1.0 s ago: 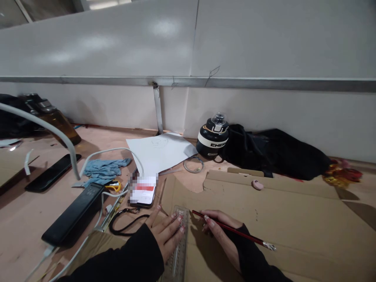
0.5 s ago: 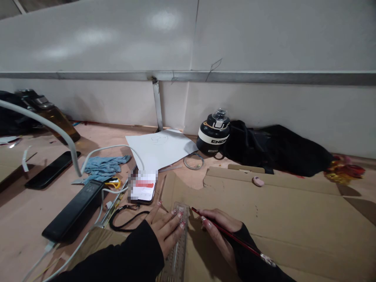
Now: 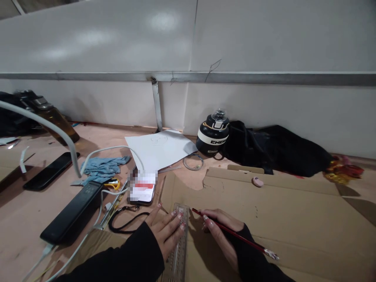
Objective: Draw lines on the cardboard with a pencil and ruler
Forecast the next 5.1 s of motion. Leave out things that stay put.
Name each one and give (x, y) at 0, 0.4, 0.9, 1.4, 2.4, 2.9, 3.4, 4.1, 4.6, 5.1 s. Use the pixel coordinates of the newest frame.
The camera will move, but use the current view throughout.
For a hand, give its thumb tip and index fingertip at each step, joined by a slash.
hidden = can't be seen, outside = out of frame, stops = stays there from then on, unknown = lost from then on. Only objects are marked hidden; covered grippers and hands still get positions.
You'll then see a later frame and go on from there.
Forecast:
red pencil: (235, 233) (233, 233) (235, 235) (231, 240) (207, 260) (210, 264) (242, 219) (241, 212) stops
right hand: (207, 218)/(198, 214) (205, 218)/(197, 215) (207, 220)/(198, 215) (203, 222)/(196, 217) (198, 260)/(190, 249) (199, 258)/(191, 253) (215, 213)/(210, 221) (219, 203)/(212, 212) stops

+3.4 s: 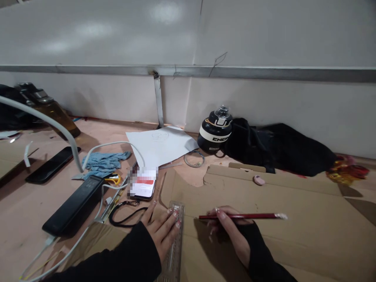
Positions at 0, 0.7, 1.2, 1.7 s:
right hand: (216, 210)/(210, 217) (220, 200)/(212, 208) stops

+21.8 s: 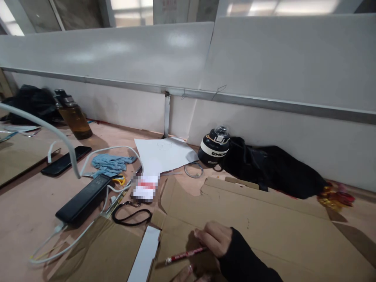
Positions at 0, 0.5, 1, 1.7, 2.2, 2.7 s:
red pencil: (187, 255) (237, 222) (273, 204) (280, 209) (274, 204) (273, 204)
clear plastic ruler: hidden (199, 273) (181, 249) (185, 253) (187, 256) (187, 250)
right hand: (198, 232)/(194, 233) (242, 225)/(235, 219) (258, 212)/(254, 214) (268, 213)/(261, 211) (262, 213)/(258, 211) (261, 214)/(256, 210)

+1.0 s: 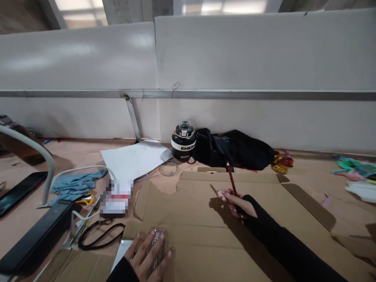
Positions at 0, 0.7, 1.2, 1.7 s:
clear plastic ruler: (156, 251) (160, 253) (163, 255) (163, 250)

